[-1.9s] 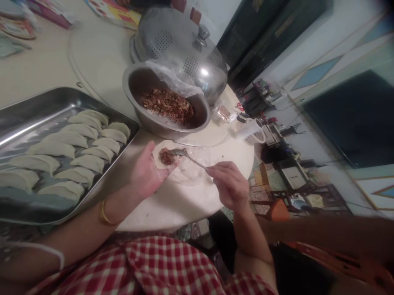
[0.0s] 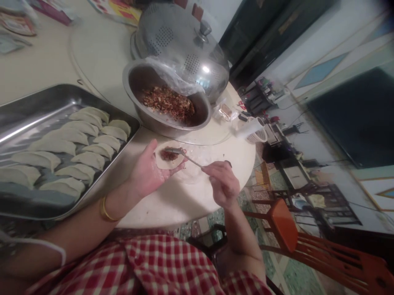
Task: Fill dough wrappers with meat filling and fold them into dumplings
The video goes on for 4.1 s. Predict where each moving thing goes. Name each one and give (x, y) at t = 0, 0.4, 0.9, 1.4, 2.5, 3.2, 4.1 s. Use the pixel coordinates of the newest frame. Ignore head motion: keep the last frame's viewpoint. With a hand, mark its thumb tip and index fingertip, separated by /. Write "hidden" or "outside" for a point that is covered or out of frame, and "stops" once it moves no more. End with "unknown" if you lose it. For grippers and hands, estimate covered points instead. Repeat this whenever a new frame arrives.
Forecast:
metal spoon: (191, 160) (201, 116) (198, 102) hidden (197, 97) stops
dough wrapper with meat filling: (169, 155) (169, 156) (174, 161) (169, 159) (184, 184) (183, 185) (182, 178)
left hand: (157, 142)/(177, 143) (160, 145)/(177, 144) (166, 148)/(182, 149) (163, 148)/(180, 148) (177, 169)/(192, 168) (177, 166)/(191, 164) (175, 160)/(191, 162)
right hand: (214, 177)/(205, 172) (214, 115)/(210, 114) (206, 90)/(203, 97) unknown

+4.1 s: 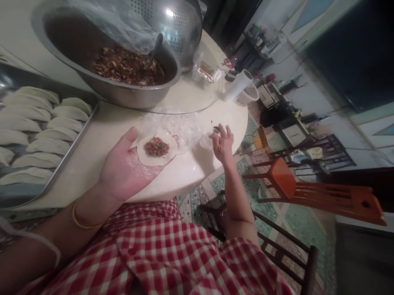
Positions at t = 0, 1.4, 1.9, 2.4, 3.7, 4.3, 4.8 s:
dough wrapper with meat filling: (157, 147) (158, 151) (163, 150) (166, 153) (145, 143) (147, 143) (148, 145)
left hand: (141, 128)/(165, 130) (139, 132)/(170, 132) (144, 129)/(171, 131) (148, 133)/(174, 132) (125, 126)/(159, 125) (116, 124)/(156, 122) (121, 125)/(156, 125)
right hand: (213, 134)/(207, 137) (156, 194)/(156, 165) (212, 135)/(205, 139) (197, 147)/(187, 136) (136, 189)/(131, 158) (173, 150)/(159, 151) (174, 165)/(159, 155)

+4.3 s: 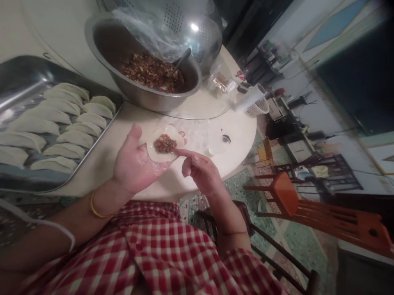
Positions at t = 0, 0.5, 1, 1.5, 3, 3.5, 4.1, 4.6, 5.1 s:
dough wrapper with meat filling: (164, 144) (166, 147) (170, 155) (175, 162) (181, 171) (188, 168) (179, 165) (172, 167) (173, 164)
left hand: (141, 124)/(175, 126) (145, 126)/(175, 129) (162, 135)/(184, 138) (176, 148)/(188, 153) (189, 169)/(182, 169) (189, 163)/(186, 161) (180, 163)/(178, 159) (174, 164)/(172, 164) (173, 162)/(172, 165)
right hand: (191, 154)/(176, 154) (188, 168)/(176, 157) (191, 164)/(187, 163) (173, 177)/(175, 182) (184, 176)/(183, 177) (188, 168)/(190, 158) (186, 168)/(181, 162) (179, 169)/(175, 160) (180, 165)/(174, 159)

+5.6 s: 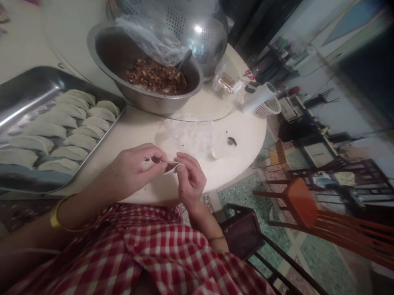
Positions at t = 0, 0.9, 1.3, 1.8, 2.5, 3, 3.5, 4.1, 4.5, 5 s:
dough wrapper with meat filling: (171, 167) (172, 166) (172, 166) (169, 166) (167, 167) (167, 166) (166, 166) (165, 163) (166, 164) (161, 165)
left hand: (165, 162)/(165, 165) (163, 169)/(174, 166) (160, 169)/(171, 168) (167, 161)/(166, 164) (166, 164)/(165, 168) (166, 164)/(167, 165) (165, 162)/(165, 165) (163, 159)/(163, 164) (156, 161)/(157, 160) (152, 162)/(151, 166)
right hand: (180, 166)/(174, 160) (180, 167)/(184, 149) (181, 167)/(185, 150) (177, 167)/(182, 151) (176, 169)/(178, 157) (174, 170)/(177, 158) (174, 169)/(176, 157) (170, 169)/(172, 155) (178, 168)/(180, 155) (169, 168)/(169, 158)

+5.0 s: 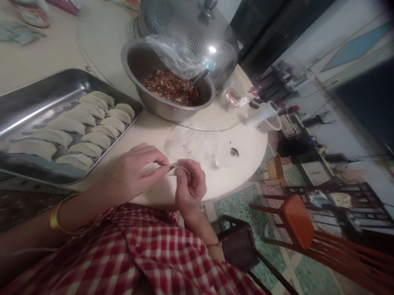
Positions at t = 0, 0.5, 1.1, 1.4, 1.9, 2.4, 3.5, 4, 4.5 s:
left hand: (166, 165)/(164, 169) (167, 169)/(166, 174) (169, 160)/(167, 166) (168, 162)/(169, 163) (166, 162)/(168, 157) (164, 161)/(163, 164) (169, 161)/(166, 163) (171, 162)/(170, 164) (173, 161)/(172, 166)
right hand: (180, 172)/(182, 162) (177, 174)/(176, 163) (176, 170)/(179, 162) (179, 169)/(181, 157) (178, 169)/(181, 156) (178, 169)/(184, 157) (179, 166)/(183, 150) stops

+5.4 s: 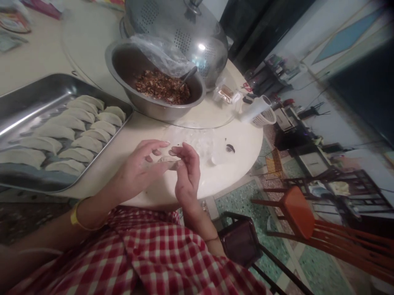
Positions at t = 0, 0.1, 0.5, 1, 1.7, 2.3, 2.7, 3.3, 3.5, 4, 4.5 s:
dough wrapper with meat filling: (169, 161) (170, 160) (175, 156) (178, 157) (178, 159) (176, 160) (174, 159) (173, 159) (174, 160) (176, 161) (173, 158)
left hand: (167, 162)/(169, 146) (170, 162)/(173, 147) (177, 148)/(180, 151) (179, 156)/(177, 156) (178, 162)/(177, 160) (180, 163)/(175, 163) (179, 162)/(175, 161) (175, 159)/(178, 158) (175, 159)/(176, 159) (177, 162)/(177, 161) (178, 159)/(175, 158)
right hand: (180, 162)/(183, 144) (181, 161)/(184, 143) (195, 156)/(198, 142) (186, 161)/(185, 154) (189, 157)/(186, 161) (186, 158)/(184, 160) (184, 157)/(179, 159) (192, 158)/(186, 149) (188, 163)/(184, 160) (186, 159)/(184, 164) (183, 163)/(180, 161)

